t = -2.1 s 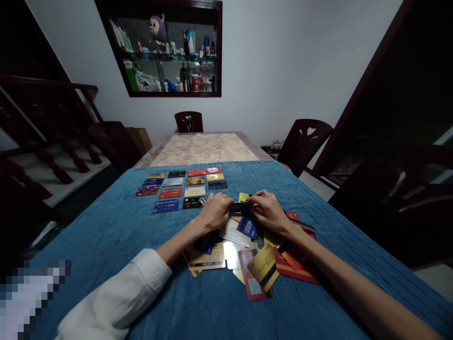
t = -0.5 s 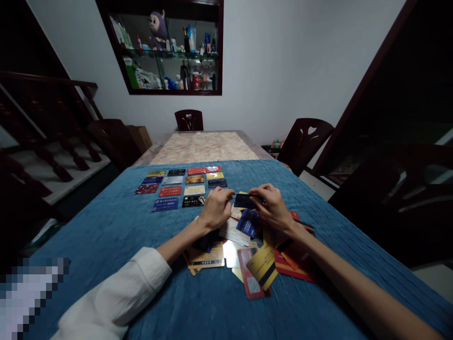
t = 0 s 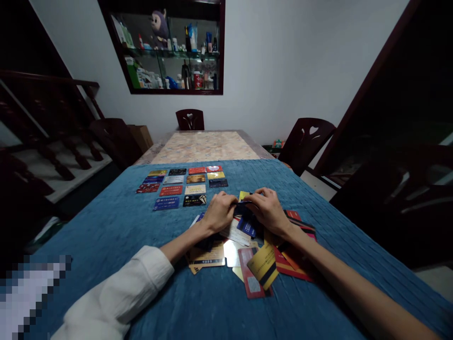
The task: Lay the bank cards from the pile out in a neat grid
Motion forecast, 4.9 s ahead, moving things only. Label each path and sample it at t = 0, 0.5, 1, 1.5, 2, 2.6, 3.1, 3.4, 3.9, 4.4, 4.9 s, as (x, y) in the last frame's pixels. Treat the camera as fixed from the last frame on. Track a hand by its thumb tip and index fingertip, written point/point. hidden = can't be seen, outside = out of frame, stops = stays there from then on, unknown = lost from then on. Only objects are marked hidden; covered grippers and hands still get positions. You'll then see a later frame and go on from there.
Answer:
blue bank card with light lettering: (242, 206) (239, 203) (241, 201) (238, 204) (217, 201) (178, 200) (165, 203) stops
left hand: (233, 205)/(239, 206) (225, 200)/(233, 200) (229, 204)/(235, 195) (226, 211)/(232, 196) (205, 210)/(210, 197) (169, 209)/(176, 195) (156, 213)/(164, 202) (156, 213)/(166, 201) (156, 213)/(165, 203) (155, 211)/(165, 203) (181, 201)/(184, 201)
right hand: (247, 204)/(242, 201) (247, 209)/(242, 195) (250, 207)/(243, 194) (246, 209)/(240, 195) (225, 209)/(221, 195) (187, 207)/(187, 193) (174, 210)/(175, 202) (174, 210)/(176, 203) (175, 210)/(178, 203) (174, 210)/(178, 202) (198, 202)/(197, 197)

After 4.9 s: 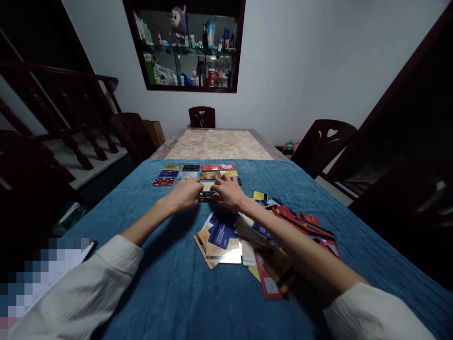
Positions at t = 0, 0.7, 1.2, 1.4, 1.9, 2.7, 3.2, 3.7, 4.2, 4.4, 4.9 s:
left hand: (197, 196)/(199, 196) (266, 228)/(266, 223) (319, 272)/(315, 263) (307, 264)/(306, 250) (288, 237)/(286, 230) (279, 224)/(277, 227) (271, 211)/(278, 216) (266, 208)/(273, 213) (271, 203)/(279, 204) (281, 207)/(288, 204) (284, 209)/(290, 209)
right hand: (212, 197)/(212, 193) (285, 209)/(282, 209) (294, 215)/(290, 214) (295, 217)/(290, 215) (298, 234)/(288, 219) (294, 230)/(284, 215) (296, 213)/(289, 214) (295, 210)/(287, 208) (303, 204)/(291, 199) (303, 204)/(291, 199) (290, 208)/(282, 206)

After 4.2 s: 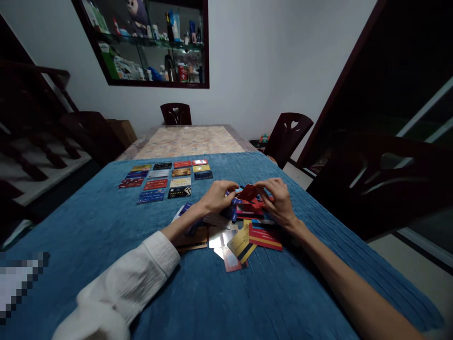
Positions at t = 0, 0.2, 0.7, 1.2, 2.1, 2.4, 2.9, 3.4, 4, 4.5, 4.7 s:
red-orange bank card with gold lettering: (248, 193) (252, 194) (248, 196) (245, 194) (243, 192) (242, 193) (242, 192) (241, 194) (231, 192) (212, 182) (207, 181)
left hand: (234, 192)/(241, 192) (241, 193)/(247, 190) (244, 195)/(249, 195) (232, 194)/(237, 195) (229, 195)/(233, 190) (229, 197)/(234, 186) (229, 199)/(236, 187) (229, 199)/(235, 189) (220, 200)/(224, 190) (201, 189)/(205, 183) (197, 187)/(200, 182)
right hand: (258, 188)/(250, 186) (257, 189)/(249, 186) (247, 193)/(243, 192) (253, 199)/(251, 186) (249, 197)/(248, 185) (250, 199)/(248, 183) (250, 199)/(249, 185) (249, 201)/(247, 187) (241, 198)/(236, 186) (224, 188)/(219, 178) (219, 186)/(214, 180)

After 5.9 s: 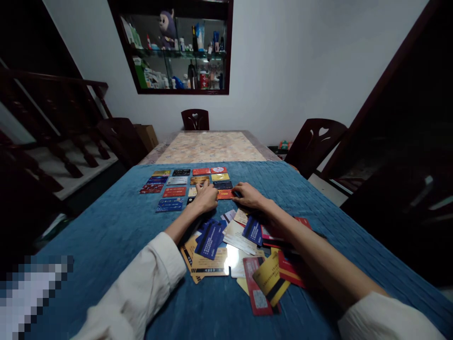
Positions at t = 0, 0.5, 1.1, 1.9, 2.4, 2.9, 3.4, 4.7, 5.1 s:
red bank card with gold emblem: (278, 239) (278, 239) (278, 239) (278, 239) (281, 238) (283, 230) (282, 229) (281, 226) (280, 225)
left hand: (214, 199)/(215, 201) (217, 198)/(217, 198) (240, 206)/(243, 205) (270, 243)/(268, 234) (272, 246)/(266, 238) (272, 231)/(265, 234) (257, 223)/(267, 223) (257, 225)/(270, 216) (258, 223)/(271, 215)
right hand: (233, 199)/(231, 194) (236, 198)/(233, 193) (266, 200)/(264, 204) (284, 231)/(281, 232) (284, 235)/(281, 236) (288, 235)/(283, 234) (291, 227)/(282, 223) (287, 229)/(281, 219) (285, 230)/(281, 215)

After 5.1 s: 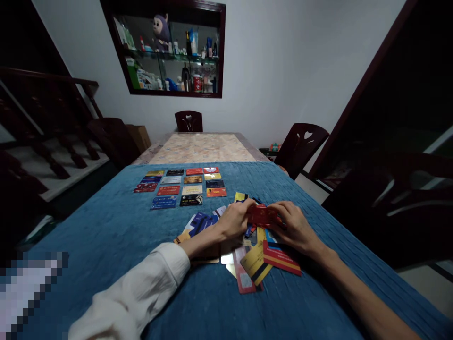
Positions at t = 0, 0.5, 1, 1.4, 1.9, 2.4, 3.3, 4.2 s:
red bank card with gold emblem: (262, 214) (264, 214) (264, 213) (262, 213) (250, 215) (213, 203) (142, 197) (133, 199)
left hand: (246, 217)/(257, 209) (246, 216)/(258, 208) (249, 216)/(259, 207) (249, 219)/(256, 205) (236, 218)/(243, 206) (204, 210)/(211, 198) (141, 205)/(148, 197) (128, 206)/(135, 205)
right hand: (269, 222)/(266, 209) (270, 220)/(266, 206) (269, 221)/(267, 206) (268, 221)/(266, 207) (257, 222)/(255, 206) (222, 210)/(221, 196) (156, 203)/(159, 195) (146, 203)/(151, 200)

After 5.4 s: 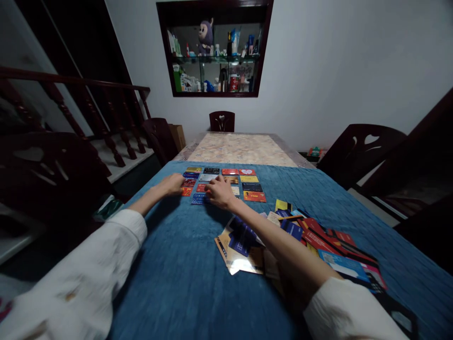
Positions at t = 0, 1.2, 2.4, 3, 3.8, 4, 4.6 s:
navy bank card with white text: (292, 230) (292, 230) (292, 230) (284, 239) (280, 230) (282, 229) (285, 221)
left hand: (182, 191)/(182, 190) (296, 242)/(285, 228) (286, 252)/(284, 231) (274, 249)/(282, 231) (261, 227)/(269, 233) (261, 227)/(269, 233) (265, 227)/(273, 233)
right hand: (207, 193)/(205, 192) (304, 233)/(286, 225) (301, 247)/(287, 232) (294, 249)/(285, 238) (299, 233)/(289, 226) (297, 234)/(290, 225) (301, 225)/(298, 222)

